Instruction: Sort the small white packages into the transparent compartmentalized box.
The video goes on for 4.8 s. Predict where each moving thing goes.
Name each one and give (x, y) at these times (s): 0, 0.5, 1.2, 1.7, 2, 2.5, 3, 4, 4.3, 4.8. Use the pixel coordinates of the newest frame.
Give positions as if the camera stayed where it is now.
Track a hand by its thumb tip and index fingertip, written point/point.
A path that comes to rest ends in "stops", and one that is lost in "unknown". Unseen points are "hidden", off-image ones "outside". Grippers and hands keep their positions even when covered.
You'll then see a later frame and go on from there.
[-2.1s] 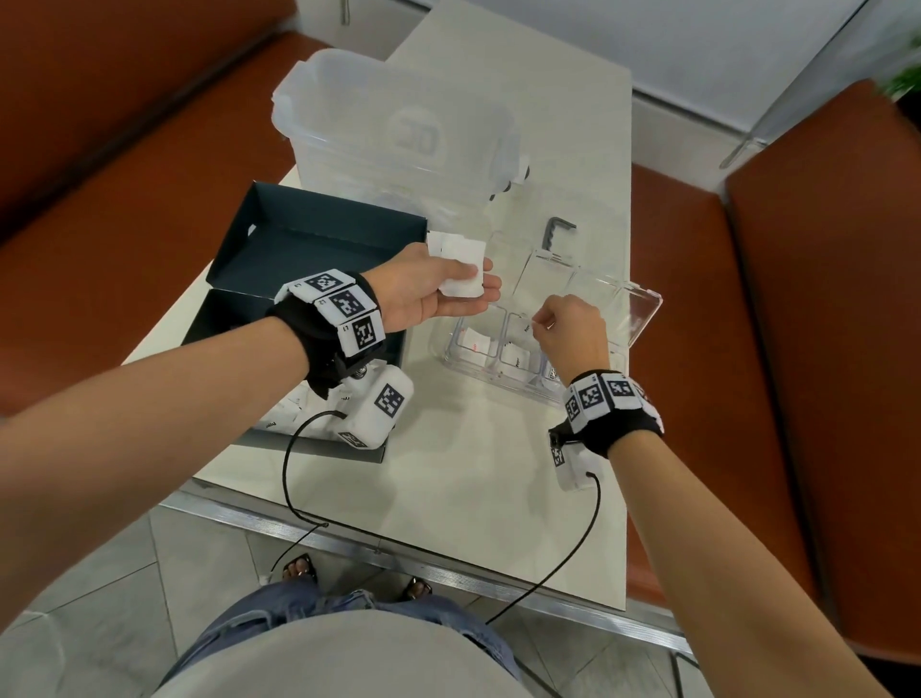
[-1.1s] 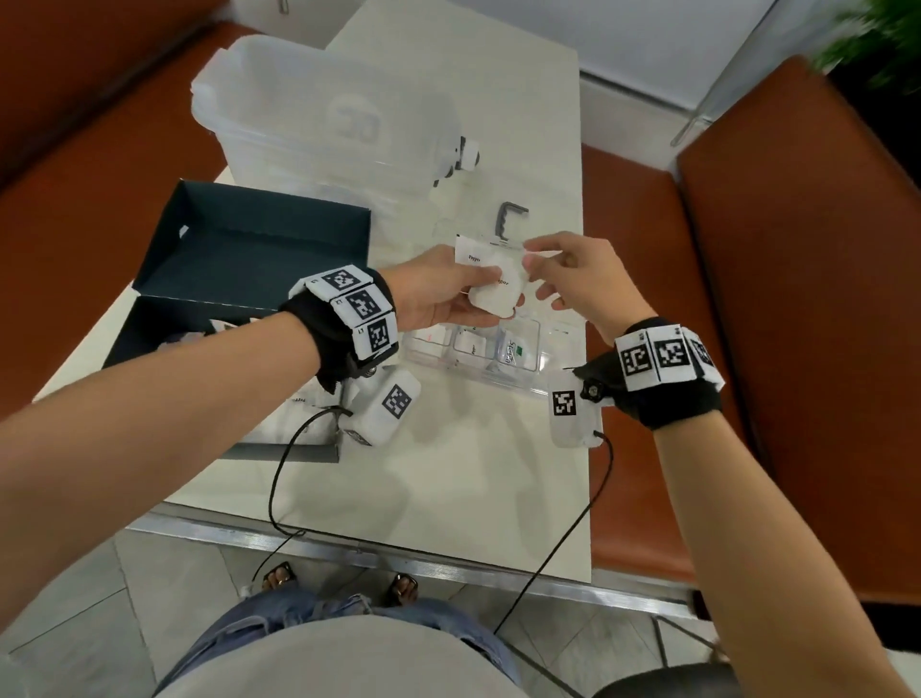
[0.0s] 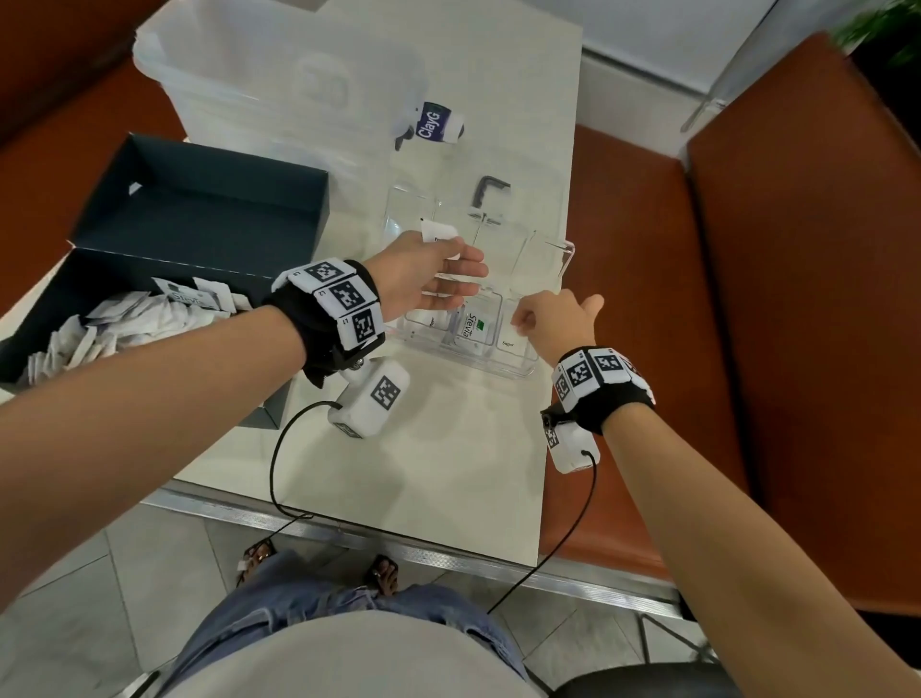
small stack of white packets: (439, 233) (441, 234) (466, 246) hidden hidden hidden hidden hidden hidden hidden
left hand: (462, 240)/(480, 258) (463, 240)/(483, 259) (477, 201)/(498, 261) (387, 216)/(404, 232) (372, 224)/(388, 235) (370, 227)/(389, 239) (354, 215)/(374, 226) (70, 292)/(74, 242) (69, 303)/(87, 264) (66, 302)/(86, 267)
right hand: (539, 316)/(514, 323) (508, 344)/(506, 327) (469, 232)/(473, 237) (450, 271)/(445, 264) (454, 275)/(448, 275) (447, 284)/(452, 275) (441, 250)/(446, 241) (175, 370)/(197, 305) (127, 337)/(163, 329) (40, 348)/(74, 346)

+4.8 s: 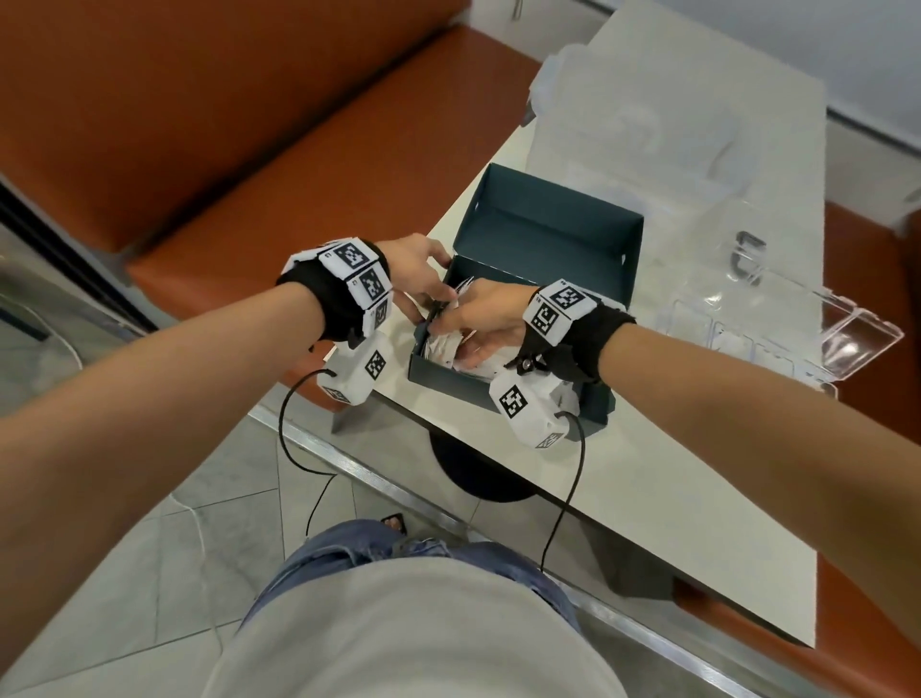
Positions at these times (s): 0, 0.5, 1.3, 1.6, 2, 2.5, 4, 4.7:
handful of white packets: hidden (465, 326) (586, 269) (639, 225) (688, 252) (782, 269) (710, 263) (712, 267)
left hand: (450, 298)/(450, 270) (451, 298)/(451, 270) (552, 189)/(541, 220) (612, 144)/(648, 208) (696, 236)/(702, 234) (826, 220)/(813, 264) (733, 266)/(720, 252) (737, 272)/(726, 252)
right hand: (432, 333)/(435, 333) (462, 352)/(460, 336) (601, 288)/(594, 261) (651, 252)/(657, 224) (692, 278)/(694, 265) (780, 278)/(799, 243) (745, 336)/(742, 334) (773, 287)/(773, 286)

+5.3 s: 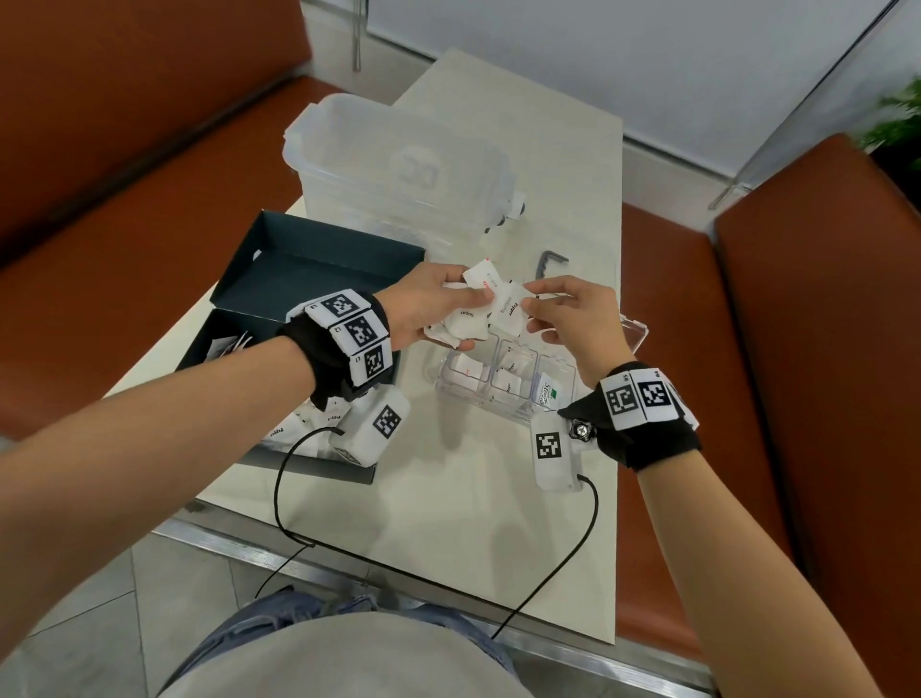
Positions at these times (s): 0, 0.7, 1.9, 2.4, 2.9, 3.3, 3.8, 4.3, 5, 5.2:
handful of white packets: (473, 305) (472, 310) (453, 301) (452, 303) (448, 302) (451, 305) (463, 339) (447, 312) (420, 313) (423, 316)
white packet with black print: (511, 308) (527, 296) (527, 349) (518, 358) (523, 355) (511, 359) hidden hidden hidden hidden
white packet with red print: (482, 276) (489, 280) (467, 274) (469, 275) (463, 274) (466, 277) (516, 290) (540, 331) (465, 363) (464, 361)
left hand: (491, 298)/(496, 291) (502, 307)/(505, 303) (477, 302)/(480, 291) (478, 303)/(480, 294) (475, 303)/(475, 293) (475, 307)/(478, 296) (500, 326)/(503, 318) (482, 295)/(482, 291) (454, 295)/(455, 290) (458, 297)/(458, 292)
right hand: (524, 302)/(527, 290) (545, 294)/(548, 292) (534, 331)/(534, 330) (529, 346)/(529, 347) (530, 355)/(532, 343) (529, 346)/(521, 345) (525, 283)/(523, 268) (556, 322)/(547, 319) (476, 354)/(476, 346) (461, 361)/(465, 347)

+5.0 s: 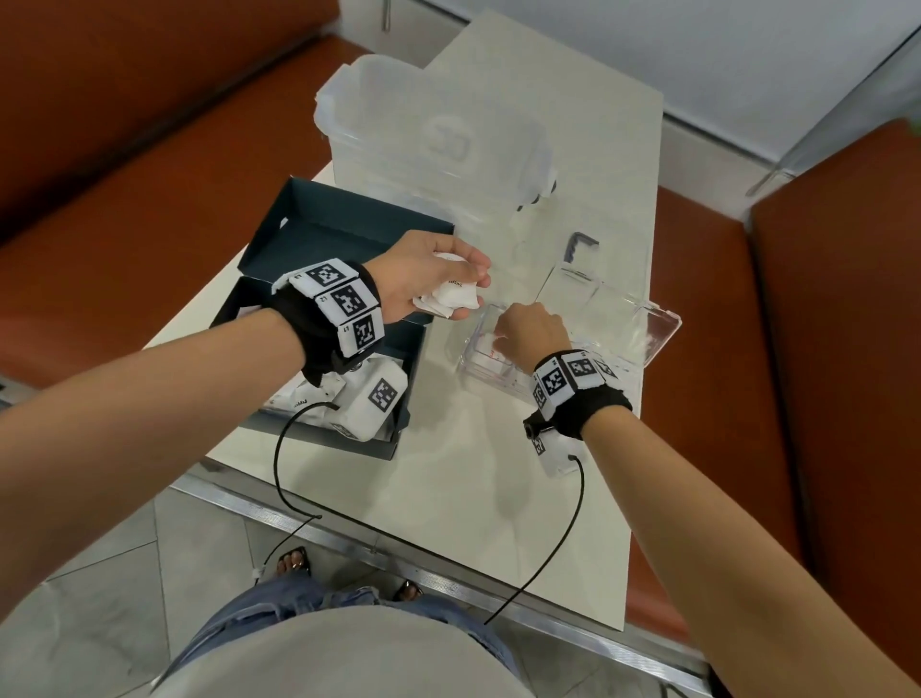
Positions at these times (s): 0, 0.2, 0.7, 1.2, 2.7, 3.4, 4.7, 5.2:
handful of white packets: (449, 292) (452, 295) (470, 295) (530, 309) (553, 352) (578, 345) (588, 350) (506, 289)
white packet: hidden hidden hidden (582, 295) (604, 402) hidden hidden hidden
white packet with red print: hidden hidden hidden hidden hidden hidden (616, 341) (573, 301)
left hand: (485, 275)/(486, 270) (489, 277)/(490, 272) (472, 279)/(493, 271) (559, 295)/(563, 287) (588, 342)/(588, 333) (598, 350)/(607, 322) (614, 362)/(613, 333) (542, 290)/(532, 258)
right hand: (501, 337)/(500, 328) (485, 342)/(489, 328) (506, 268)/(506, 277) (577, 310)/(585, 289) (616, 399)/(605, 401) (610, 340)/(612, 341) (626, 339)/(635, 324) (577, 288)/(571, 283)

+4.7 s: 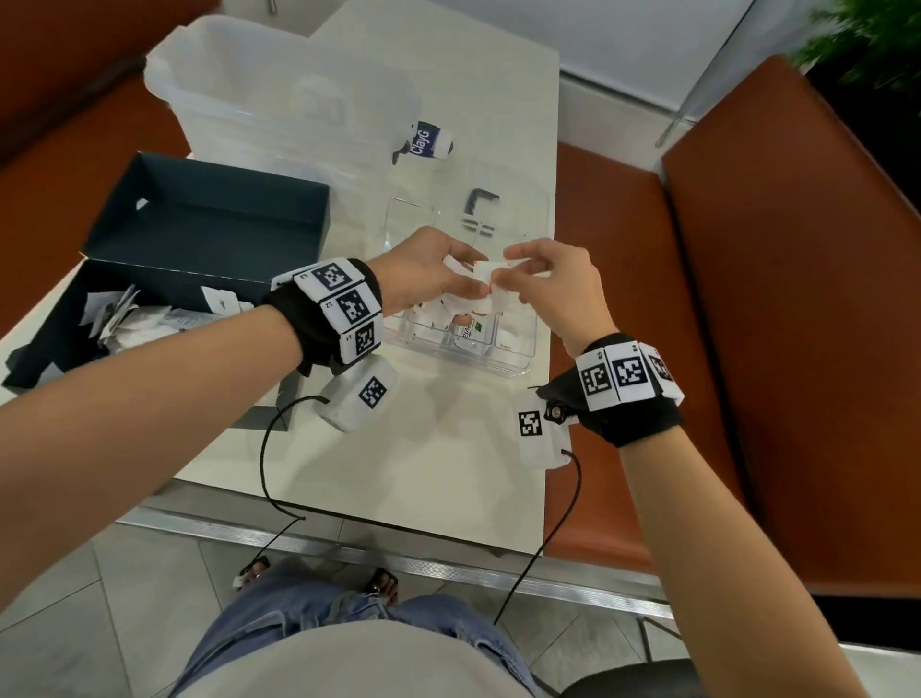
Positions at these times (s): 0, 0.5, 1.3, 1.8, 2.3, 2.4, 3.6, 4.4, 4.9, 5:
handful of white packets: (466, 286) (374, 236) (316, 226) (343, 248) (346, 247) (345, 248) (316, 248) (336, 239) (348, 244) (354, 243)
white packet with red print: (489, 272) (443, 239) (388, 252) (389, 223) (389, 229) (388, 228) (391, 290) (370, 298) hidden hidden
white packet with black print: hidden hidden hidden hidden hidden hidden hidden hidden (389, 221) (417, 208)
left hand: (489, 293)/(490, 267) (405, 230)/(399, 203) (349, 217)/(353, 205) (370, 240)/(371, 229) (377, 236)/(382, 231) (374, 235)/(381, 231) (350, 237)/(355, 236) (347, 222)/(362, 214) (372, 240)/(380, 214) (374, 236)/(377, 213)
right hand: (495, 267)/(504, 252) (444, 225)/(440, 222) (400, 245)/(389, 240) (414, 220)/(413, 212) (406, 214)/(404, 206) (404, 214)/(406, 203) (407, 267)/(399, 267) (344, 222)/(365, 224) (405, 217)/(409, 216) (430, 212)/(438, 205)

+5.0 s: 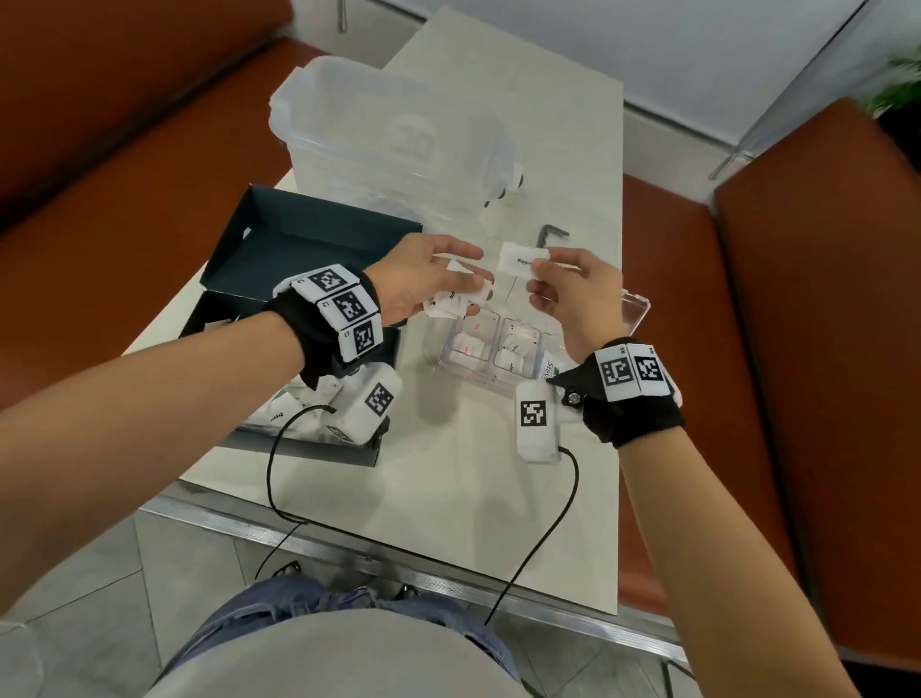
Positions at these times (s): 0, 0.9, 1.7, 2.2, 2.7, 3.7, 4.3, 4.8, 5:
handful of white packets: (459, 292) (458, 290) (475, 301) (477, 303) (459, 303) (471, 298) (481, 277) (463, 278) (465, 279)
white packet with black print: (521, 260) (515, 268) (517, 275) (530, 325) (514, 351) hidden hidden hidden hidden
white packet with black print: hidden hidden hidden hidden hidden hidden (507, 284) (515, 337) (514, 354)
left hand: (481, 288)/(482, 264) (480, 255)/(485, 268) (501, 273)/(506, 275) (502, 274)/(505, 279) (484, 273)/(488, 277) (489, 259)/(499, 268) (488, 273)/(499, 262) (465, 278)/(471, 264) (468, 279)/(476, 267)
right hand: (535, 267)/(542, 259) (528, 279)/(532, 271) (528, 286)/(532, 285) (547, 305)/(542, 308) (524, 334)/(517, 332) (479, 287)/(502, 278) (515, 276)/(517, 267) (531, 320)/(519, 320) (530, 334)/(514, 336)

